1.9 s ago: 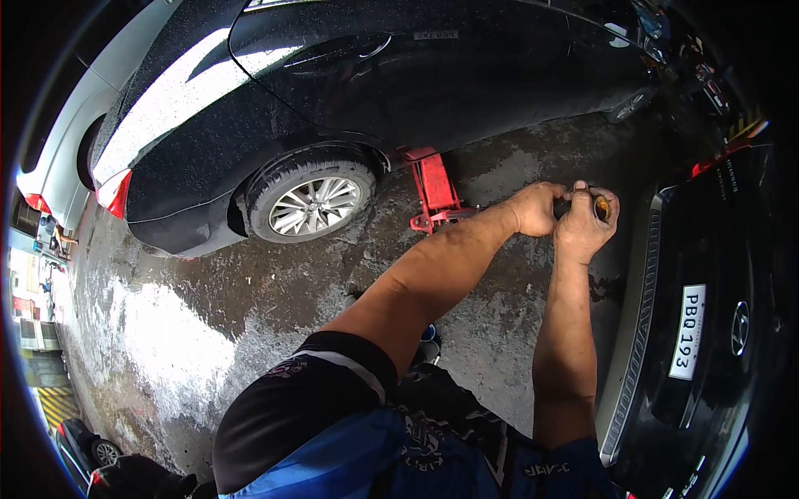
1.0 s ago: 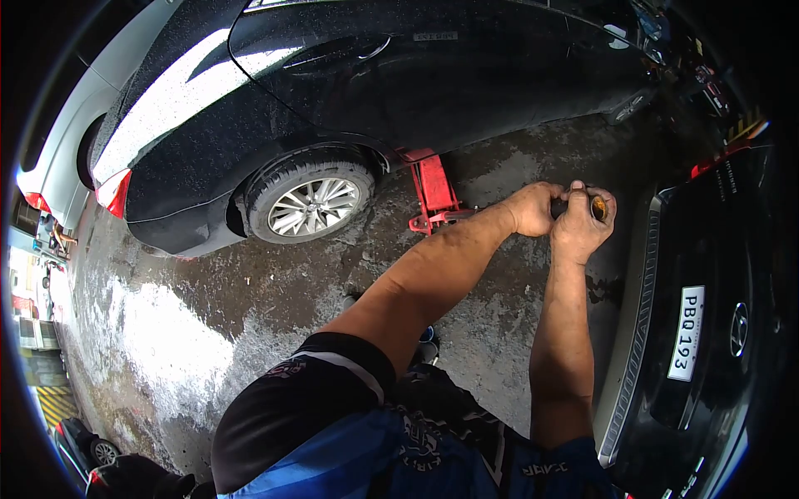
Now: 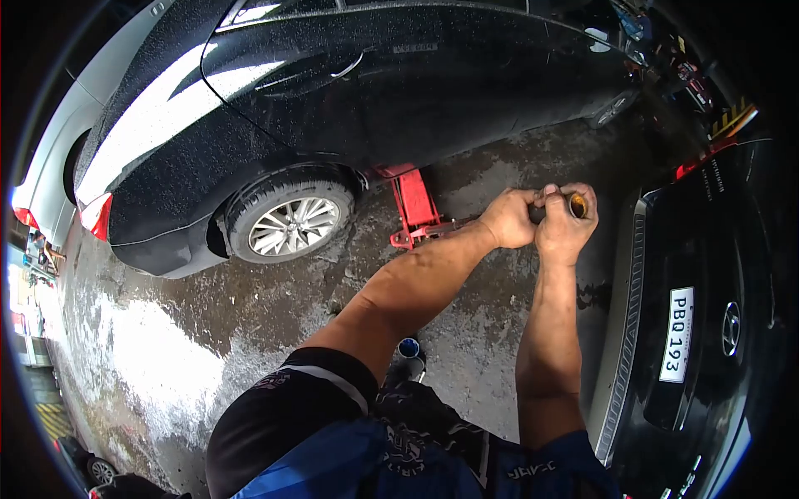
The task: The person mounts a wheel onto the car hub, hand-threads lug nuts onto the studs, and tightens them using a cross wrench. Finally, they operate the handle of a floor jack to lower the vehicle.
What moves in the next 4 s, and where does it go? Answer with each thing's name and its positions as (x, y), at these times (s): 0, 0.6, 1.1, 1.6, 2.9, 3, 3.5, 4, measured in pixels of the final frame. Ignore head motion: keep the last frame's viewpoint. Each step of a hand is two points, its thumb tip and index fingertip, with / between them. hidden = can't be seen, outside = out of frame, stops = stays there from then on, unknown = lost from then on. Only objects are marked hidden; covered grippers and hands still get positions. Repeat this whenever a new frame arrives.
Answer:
red floor jack with long black handle: (417, 212) (421, 206) (432, 199) (428, 210) (414, 241) (419, 244) (397, 266) (318, 268)
left hand: (545, 223)/(547, 208) (554, 206)/(543, 189) (544, 205)/(545, 185) (548, 199)/(542, 181) (497, 345)/(514, 328) (486, 359)/(499, 346) (483, 306)/(481, 287) (433, 298)/(438, 276)
right hand: (551, 185)/(560, 191) (549, 175)/(561, 176) (545, 172)/(557, 170) (544, 181)/(555, 175) (496, 376)/(507, 356) (482, 397)/(491, 379) (466, 310)/(481, 289) (389, 272)/(407, 266)

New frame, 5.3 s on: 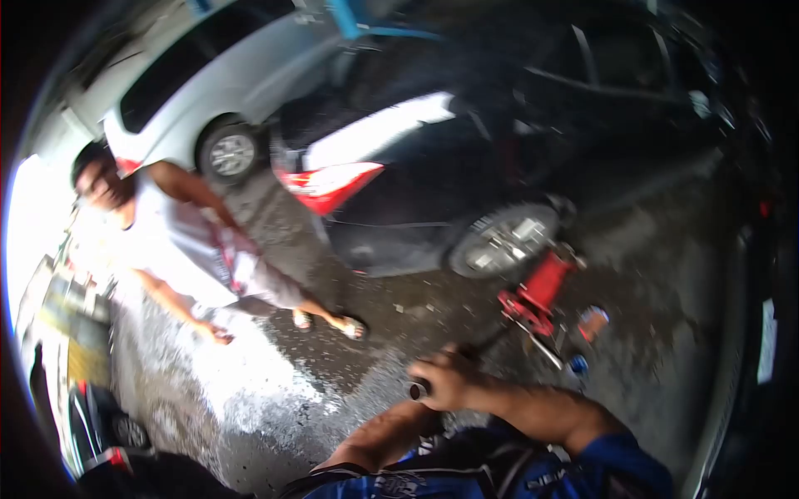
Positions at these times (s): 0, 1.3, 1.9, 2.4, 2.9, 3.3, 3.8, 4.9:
red floor jack with long black handle: (537, 296) (405, 345) (282, 349) (231, 309) (202, 290) (194, 275) (205, 239) (222, 195)
left hand: (473, 359)/(471, 344) (350, 376)/(349, 361) (252, 347)/(249, 333) (230, 381)/(229, 383) (207, 359)/(210, 365) (197, 314)/(197, 317) (195, 265)/(197, 269) (221, 208)/(224, 208)
right hand: (418, 392)/(413, 372) (304, 387)/(302, 378) (208, 344)/(209, 335) (182, 317)/(186, 310) (176, 277)/(181, 269) (180, 261)/(185, 256) (197, 226)/(201, 222) (223, 192)/(228, 190)

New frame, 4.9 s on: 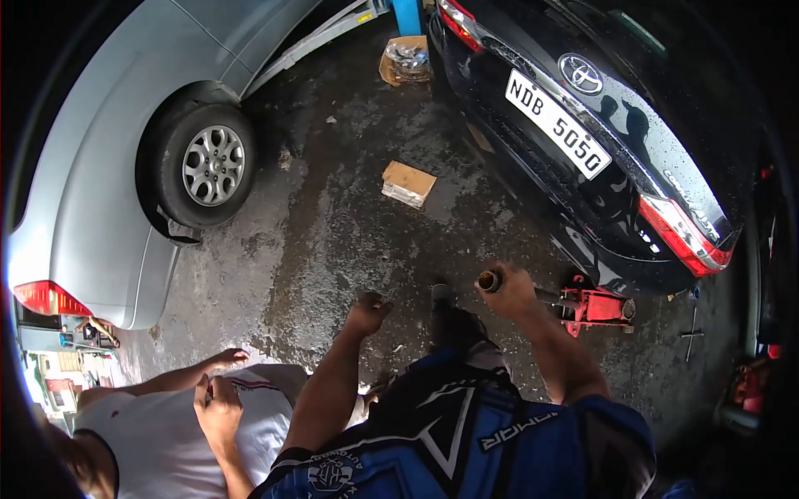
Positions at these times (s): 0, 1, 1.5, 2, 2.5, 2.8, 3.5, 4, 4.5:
red floor jack with long black handle: (592, 308) (425, 148) (374, 109) (394, 66) (374, 25) (359, 10) outside outside outside
left hand: (391, 305)/(378, 296) (270, 219)/(271, 218) (269, 164)/(269, 168) (281, 113)/(275, 117) (312, 63)/(307, 66) (325, 46)/(322, 48) (353, 25)/(353, 27) outside outside
right hand: (476, 283)/(487, 269) (378, 161)/(389, 152) (346, 118)/(353, 114) (352, 88)/(355, 84) (338, 46)/(343, 41) (321, 31)/(327, 25) outside outside outside

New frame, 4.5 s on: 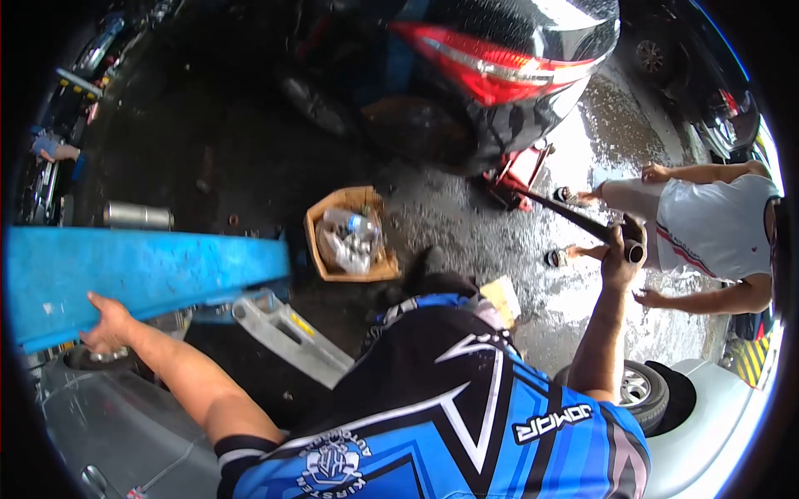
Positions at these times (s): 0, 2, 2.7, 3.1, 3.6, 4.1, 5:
red floor jack with long black handle: (517, 178) hidden (477, 167) (484, 171) (493, 168) (491, 147) (378, 120)

